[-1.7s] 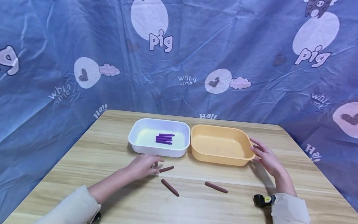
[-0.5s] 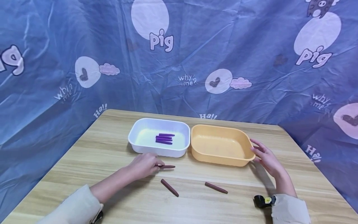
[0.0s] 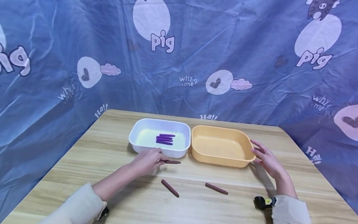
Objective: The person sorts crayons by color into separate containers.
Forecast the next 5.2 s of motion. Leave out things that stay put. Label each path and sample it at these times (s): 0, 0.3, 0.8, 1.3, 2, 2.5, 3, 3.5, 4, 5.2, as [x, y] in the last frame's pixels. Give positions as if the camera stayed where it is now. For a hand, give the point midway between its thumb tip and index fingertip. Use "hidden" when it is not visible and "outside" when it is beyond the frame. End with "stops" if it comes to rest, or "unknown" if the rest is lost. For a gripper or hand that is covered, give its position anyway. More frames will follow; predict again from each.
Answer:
brown crayon: [172, 162] [176, 155] [187, 148] [199, 141] [212, 138] [214, 138] [215, 139] [215, 141] [212, 145] [212, 145]
left hand: [169, 164] [173, 156] [185, 150] [197, 142] [211, 139] [214, 138] [215, 139] [215, 141] [213, 140] [183, 167]

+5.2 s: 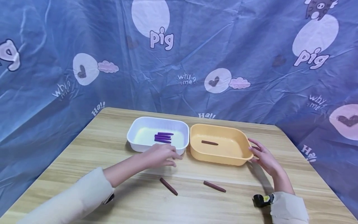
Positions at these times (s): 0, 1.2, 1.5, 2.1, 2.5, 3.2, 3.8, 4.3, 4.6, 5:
brown crayon: [169, 186] [172, 185] [174, 182] [183, 177] [197, 168] [214, 150] [215, 143] stops
left hand: [182, 165] [172, 185] [174, 184] [183, 177] [196, 167] [213, 149] [215, 143] [215, 145] stops

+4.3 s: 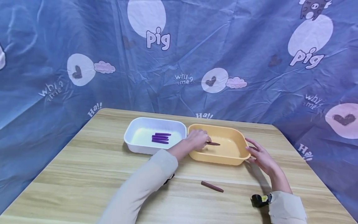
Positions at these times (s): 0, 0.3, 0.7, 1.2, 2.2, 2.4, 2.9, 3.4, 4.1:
brown crayon: [212, 186] [212, 186] [212, 186] [212, 186] [212, 186] [212, 186] [213, 187] [213, 187] [218, 176]
left hand: [213, 144] [212, 144] [212, 146] [210, 143] [219, 172] [218, 181] [212, 188] [212, 187] [218, 176]

